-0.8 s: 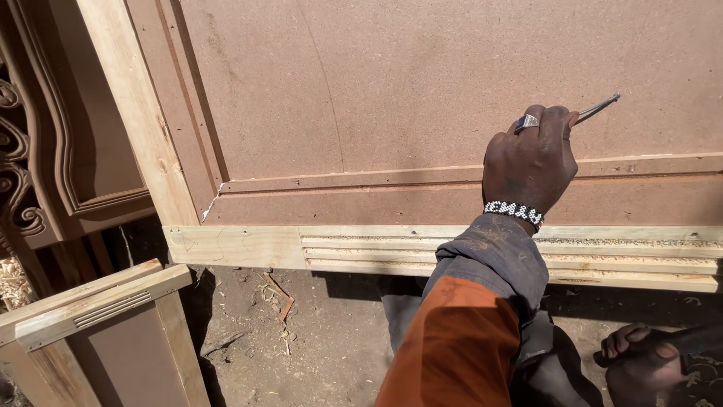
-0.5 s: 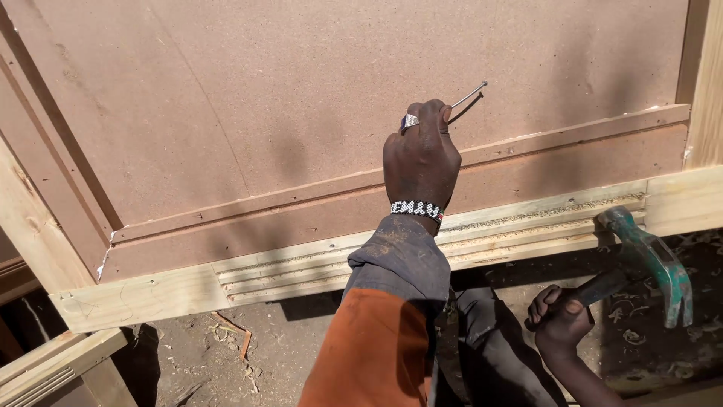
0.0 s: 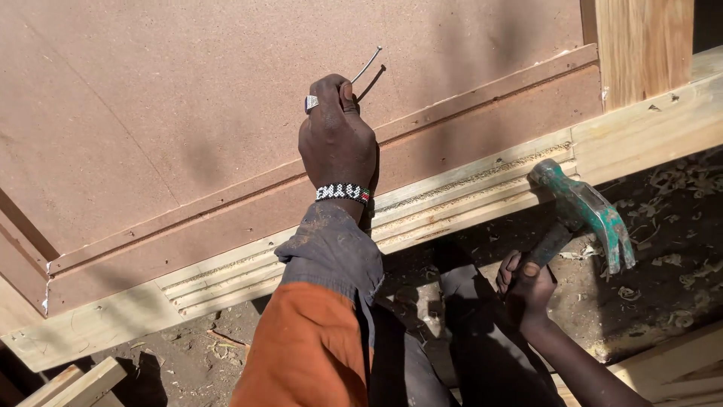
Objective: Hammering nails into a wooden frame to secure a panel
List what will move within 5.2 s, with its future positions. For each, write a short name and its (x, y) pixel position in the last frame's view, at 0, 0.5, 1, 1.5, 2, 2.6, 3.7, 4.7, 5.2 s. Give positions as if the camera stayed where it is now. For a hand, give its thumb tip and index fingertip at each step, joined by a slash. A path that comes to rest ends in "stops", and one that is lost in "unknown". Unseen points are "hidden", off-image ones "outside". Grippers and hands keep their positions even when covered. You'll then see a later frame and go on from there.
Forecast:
long bent steel nail: (366, 67) (379, 61) (565, 97) (565, 87) (566, 95) (563, 66) (551, 54) (544, 46) (534, 45)
green claw hammer: (568, 220) (555, 210) (566, 199) (671, 158) outside (691, 180) outside (659, 248) hidden
left hand: (343, 87)/(344, 88) (350, 87)/(358, 91) (542, 88)/(547, 77) (541, 85)/(546, 74) (535, 83)/(544, 75) (528, 71)/(533, 62) (513, 70)/(523, 58) (514, 57)/(523, 53) (509, 53)/(505, 50)
right hand: (532, 265)/(511, 270) (546, 269)/(527, 291) (563, 266)/(546, 290) (646, 253)/(597, 272) outside (652, 249)/(616, 278) (673, 204)/(619, 230) (633, 307)/(600, 336) unknown

